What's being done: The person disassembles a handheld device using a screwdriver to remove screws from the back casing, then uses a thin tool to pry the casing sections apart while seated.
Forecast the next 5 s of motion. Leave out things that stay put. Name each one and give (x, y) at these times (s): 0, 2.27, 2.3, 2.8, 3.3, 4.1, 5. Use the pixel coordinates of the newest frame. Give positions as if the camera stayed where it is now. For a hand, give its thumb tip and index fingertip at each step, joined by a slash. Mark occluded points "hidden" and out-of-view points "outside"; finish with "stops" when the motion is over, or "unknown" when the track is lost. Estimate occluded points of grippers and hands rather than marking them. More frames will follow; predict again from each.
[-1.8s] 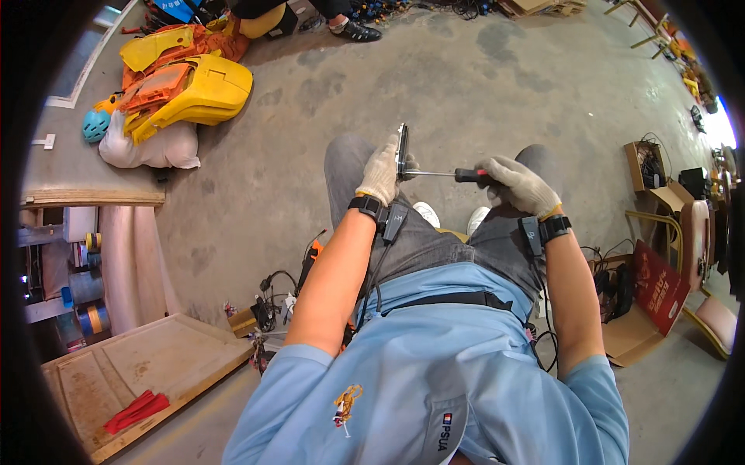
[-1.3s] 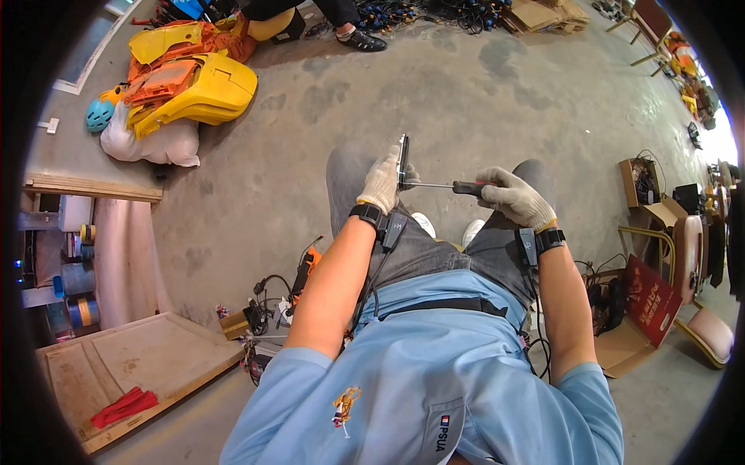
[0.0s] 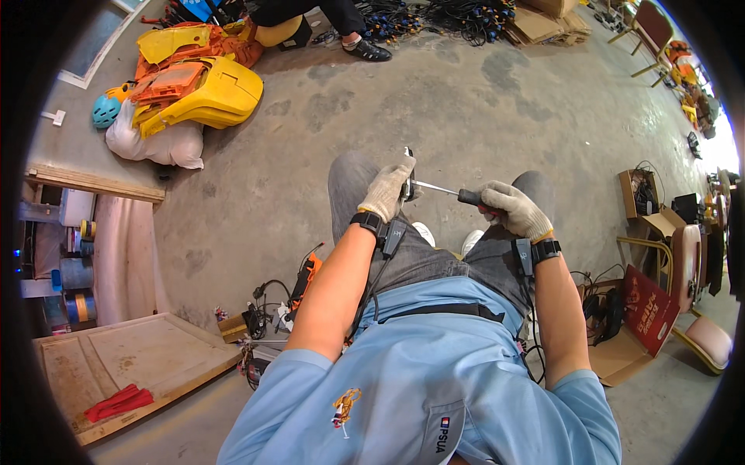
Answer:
black oval handheld device: (410, 176) (412, 174) (413, 174) (406, 175) (423, 182) (442, 198) (439, 182)
screwdriver with black and red handle: (462, 195) (481, 176) (481, 176) (482, 169) (497, 171) (480, 175) (477, 175)
left hand: (408, 156)/(413, 171) (403, 158)/(418, 171) (404, 157)/(420, 171) (394, 157)/(416, 166) (411, 163)/(435, 172) (416, 159)/(451, 190) (428, 182)/(425, 171)
right hand: (485, 192)/(476, 196) (496, 178)/(486, 183) (496, 177)/(486, 183) (491, 177)/(481, 178) (488, 185)/(486, 184) (467, 194)/(463, 192) (464, 192)/(459, 189)

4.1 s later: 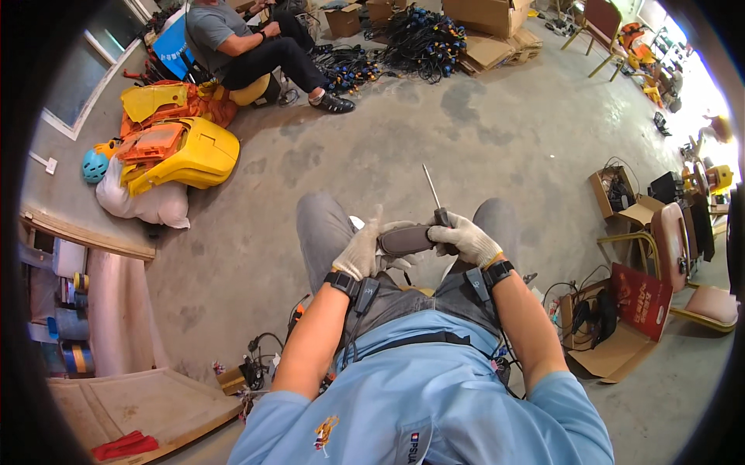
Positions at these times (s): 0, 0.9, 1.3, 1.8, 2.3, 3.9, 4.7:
black oval handheld device: (406, 239) (403, 225) (399, 220) (389, 225) (379, 224) (379, 232) (375, 239)
screwdriver with black and red handle: (440, 212) (437, 212) (430, 213) (413, 225) (433, 218) (432, 222) (431, 229)
left hand: (377, 207)/(415, 230) (392, 226)/(389, 216) (387, 216)/(394, 214) (385, 219)/(390, 204) (389, 221)/(390, 217) (366, 208)/(386, 221) (370, 213)/(381, 217)
right hand: (429, 232)/(427, 231) (426, 230)/(423, 228) (420, 231)/(419, 228) (406, 245)/(401, 238) (436, 229)/(432, 229) (456, 217)/(447, 220) (457, 220)/(453, 230)

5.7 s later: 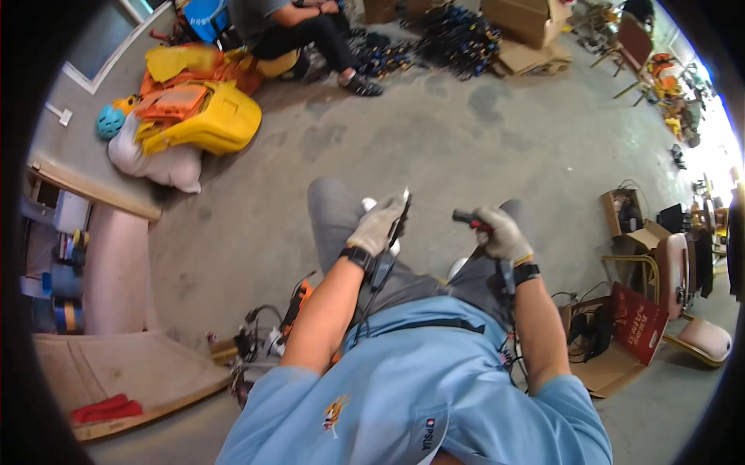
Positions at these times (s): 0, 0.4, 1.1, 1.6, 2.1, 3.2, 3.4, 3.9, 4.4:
black oval handheld device: (400, 219) (392, 224) (390, 224) (393, 224) (393, 225) (387, 228) (389, 226) stops
screwdriver with black and red handle: (458, 215) (449, 216) (444, 218) (448, 217) (450, 214) (442, 220) (445, 218) stops

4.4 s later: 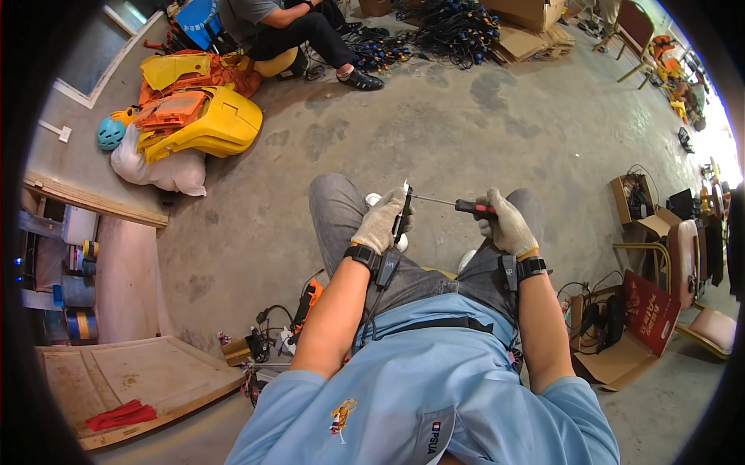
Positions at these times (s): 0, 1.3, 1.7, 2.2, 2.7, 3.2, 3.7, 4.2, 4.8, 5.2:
screwdriver with black and red handle: (460, 205) (459, 202) (458, 203) (455, 203) (456, 204) (457, 204) (460, 203) (471, 185) (443, 179) (427, 184)
right hand: (487, 198)/(479, 197) (489, 195)/(480, 194) (488, 198)/(480, 196) (485, 199)/(476, 198) (483, 203)/(477, 199) (482, 203)/(474, 203) (485, 204)/(482, 197) (496, 192)/(484, 195) (428, 199)/(429, 196) (421, 203)/(426, 195)

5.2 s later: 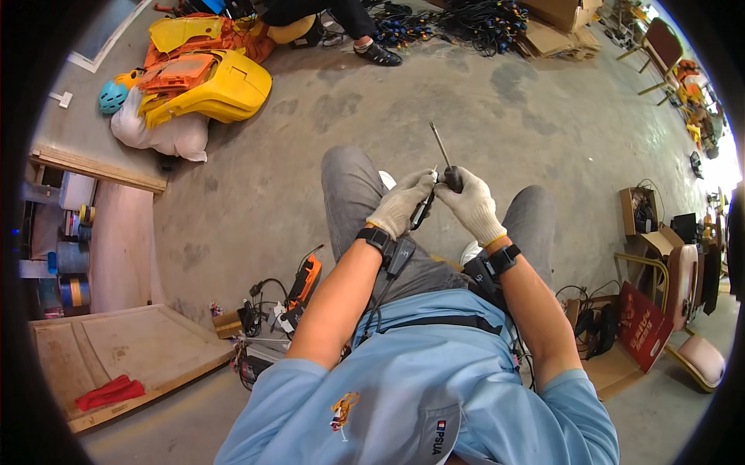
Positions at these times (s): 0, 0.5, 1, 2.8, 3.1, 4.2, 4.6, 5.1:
black oval handheld device: (424, 202) (428, 199) (423, 192) (418, 186) (411, 198) (408, 193) stops
screwdriver with black and red handle: (449, 170) (458, 175) (486, 188) (506, 172) (492, 182) (473, 186) (478, 190) (472, 199)
left hand: (431, 177)/(437, 177) (433, 175)/(437, 176) (419, 175)/(429, 173) (419, 167)/(429, 177) (408, 176)/(417, 184) (401, 169)/(416, 189) (402, 171)/(412, 177) (401, 169)/(412, 182)
right hand: (440, 189)/(446, 181) (449, 193)/(454, 191) (477, 202)/(480, 208) (496, 182)/(496, 186) (479, 189)/(481, 190) (492, 192)/(484, 188) (497, 200)/(487, 192) (494, 207)/(483, 199)

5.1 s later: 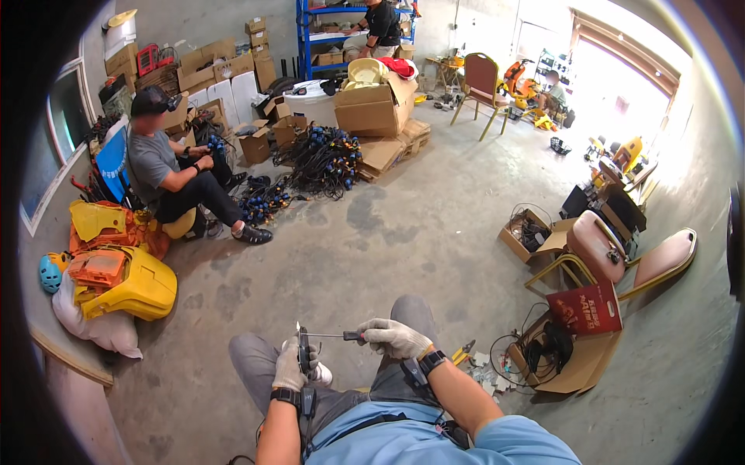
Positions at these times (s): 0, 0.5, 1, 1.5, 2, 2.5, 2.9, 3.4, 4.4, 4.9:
left hand: (291, 336)/(304, 342) (292, 336)/(303, 338) (292, 337)/(302, 334) (292, 336)/(304, 337) (292, 335)/(303, 334) (311, 341)/(315, 342) (293, 336)/(310, 341) stops

